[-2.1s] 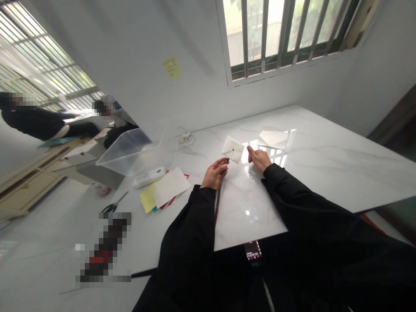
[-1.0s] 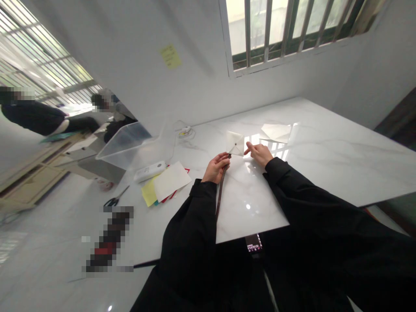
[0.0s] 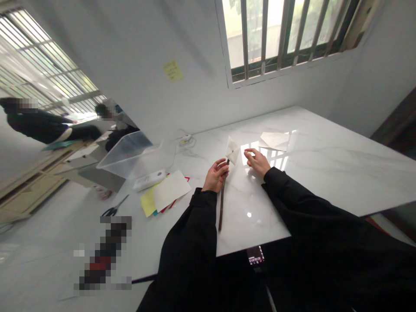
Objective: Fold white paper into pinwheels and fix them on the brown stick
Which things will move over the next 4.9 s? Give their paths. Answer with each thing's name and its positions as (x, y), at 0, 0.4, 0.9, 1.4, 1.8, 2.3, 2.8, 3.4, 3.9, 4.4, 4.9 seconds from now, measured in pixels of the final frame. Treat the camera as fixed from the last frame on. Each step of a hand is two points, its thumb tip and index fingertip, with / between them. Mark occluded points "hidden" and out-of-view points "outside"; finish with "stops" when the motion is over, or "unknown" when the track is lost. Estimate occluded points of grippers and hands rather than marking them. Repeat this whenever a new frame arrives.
brown stick: (222, 197) (220, 199) (220, 199) (222, 198) (223, 197) (223, 196) (220, 197) (220, 199) (219, 198) (239, 189) (242, 189)
white paper pinwheel: (233, 152) (235, 151) (234, 153) (233, 150) (233, 151) (231, 150) (236, 154) (236, 154) (235, 152) (213, 149) (210, 158)
small metal pin: (234, 152) (235, 151) (235, 153) (233, 150) (233, 151) (231, 150) (237, 153) (237, 154) (235, 152) (215, 149) (211, 157)
left hand: (229, 166)/(225, 160) (231, 168)/(227, 161) (231, 168)/(227, 161) (230, 167)/(226, 160) (230, 167)/(226, 160) (229, 166)/(226, 160) (232, 169)/(230, 163) (233, 170)/(230, 164) (230, 168)/(227, 161) (224, 164)/(220, 162) (211, 158)/(210, 158)
right hand: (244, 152)/(244, 153) (249, 161)/(246, 163) (250, 160)/(248, 150) (240, 165)/(247, 172) (243, 161)/(243, 157) (243, 158)/(243, 159) (252, 164)/(249, 167) (251, 160)/(252, 142) (253, 164)/(250, 168) (228, 178)/(229, 185) (230, 185)/(234, 190)

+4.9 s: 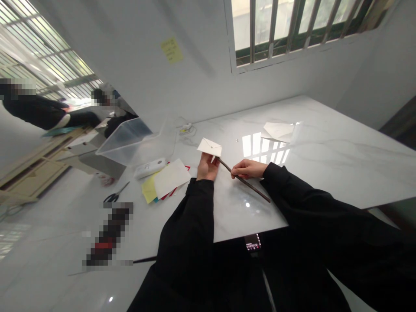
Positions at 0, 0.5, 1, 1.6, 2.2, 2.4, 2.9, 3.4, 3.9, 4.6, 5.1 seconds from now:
brown stick: (242, 179) (241, 187) (246, 191) (246, 198) (246, 188) stops
white paper pinwheel: (210, 147) (212, 149) (218, 151) (223, 151) (228, 149) (227, 150) (227, 153) (227, 152) (226, 152) (210, 150) (213, 151)
small metal pin: (211, 146) (213, 150) (219, 151) (223, 152) (229, 149) (228, 150) (227, 154) (228, 154) (229, 155) (239, 152) (236, 151)
left hand: (210, 148)/(209, 147) (213, 148)/(211, 151) (216, 147)/(219, 148) (224, 151)/(221, 146) (209, 146)/(212, 148) (222, 150)/(220, 148) (227, 153)/(223, 150) (229, 153)/(226, 149) (230, 153)/(226, 150) (210, 150)/(206, 153) (213, 153)/(206, 151)
right hand: (230, 175)/(234, 180) (230, 169)/(227, 168) (230, 150)/(228, 154) (230, 155)/(232, 151) (236, 148)/(238, 146) (235, 148)/(236, 146) (236, 149)/(236, 142) (229, 157)/(229, 154) (229, 158)/(230, 158) (240, 152)/(240, 153) (238, 154)/(236, 152)

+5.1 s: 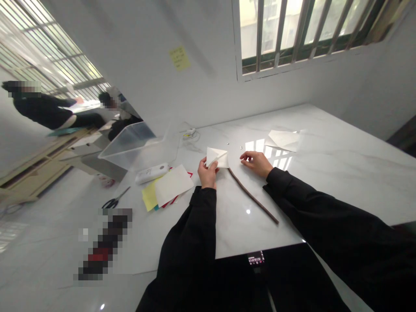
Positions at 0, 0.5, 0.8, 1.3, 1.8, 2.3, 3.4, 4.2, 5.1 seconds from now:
white paper pinwheel: (218, 158) (212, 156) (210, 156) (228, 156) (229, 159) (232, 157) (232, 155) (235, 159) (228, 158)
small metal pin: (241, 159) (228, 143) hidden hidden hidden hidden hidden hidden hidden
left hand: (218, 160)/(210, 158) (206, 161)/(209, 161) (211, 165)/(210, 161) (220, 163)/(212, 153) (223, 160)/(215, 150) (221, 157)/(212, 147) (222, 158)/(207, 146) (221, 159)/(221, 155) (212, 154)/(210, 153)
right hand: (243, 161)/(241, 159) (231, 145)/(229, 144) (231, 146)/(228, 148) (246, 150)/(245, 148) (241, 164)/(235, 161) (246, 159)/(239, 152) (243, 156)/(240, 151) (242, 156)/(239, 151) (243, 155)/(246, 150)

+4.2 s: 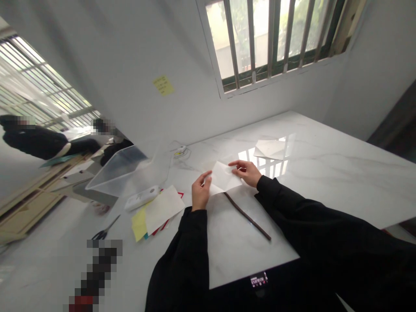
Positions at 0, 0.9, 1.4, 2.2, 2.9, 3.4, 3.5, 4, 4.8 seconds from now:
white paper pinwheel: (224, 177) (217, 177) (258, 144) (265, 146) (271, 149) stops
white paper sheet: (164, 208) (164, 208) (164, 208) (164, 208) (168, 206) (167, 198) (165, 188) (216, 170) (222, 177)
left hand: (212, 177)/(212, 173) (202, 173)/(201, 172) (203, 175)/(203, 175) (209, 177)/(210, 177) (177, 221)/(176, 197) (156, 207)/(158, 199) (153, 198)/(155, 192) (207, 176)/(204, 175) (214, 180)/(209, 179)
right hand: (232, 172)/(229, 167) (233, 171)/(236, 165) (271, 138)/(268, 138) unknown

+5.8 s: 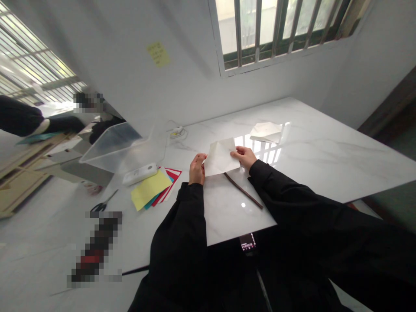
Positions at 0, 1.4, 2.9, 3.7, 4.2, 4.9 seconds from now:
white paper sheet: (222, 157) (216, 159) (222, 164) (226, 160) (230, 151) (231, 150)
left hand: (206, 155)/(205, 158) (210, 157)/(206, 157) (221, 165)/(216, 158) (219, 161)/(216, 155) (224, 163)/(220, 153) (228, 164)/(223, 161)
right hand: (229, 154)/(230, 152) (231, 144)/(230, 152) (222, 161)/(225, 162) (224, 157)/(226, 158) (229, 150)/(229, 151) (229, 150)/(231, 151)

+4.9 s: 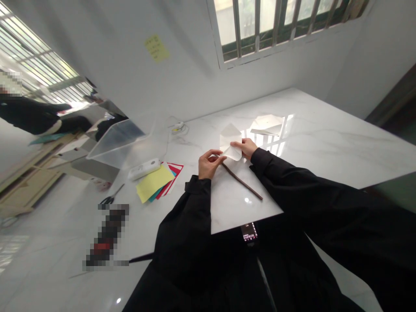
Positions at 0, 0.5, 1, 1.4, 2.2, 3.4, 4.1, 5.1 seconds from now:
left hand: (228, 157)/(223, 154) (228, 156)/(223, 153) (226, 153)/(221, 149) (226, 154)/(222, 154) (219, 151)/(217, 149) (227, 157)/(222, 155) (224, 152)/(218, 155) (226, 155)/(223, 152)
right hand: (229, 144)/(232, 145) (229, 143)/(231, 144) (229, 144)/(231, 144) (229, 143)/(232, 143) (229, 146)/(230, 145) (231, 144)/(231, 144) (227, 146)/(230, 147) (224, 155)/(228, 154)

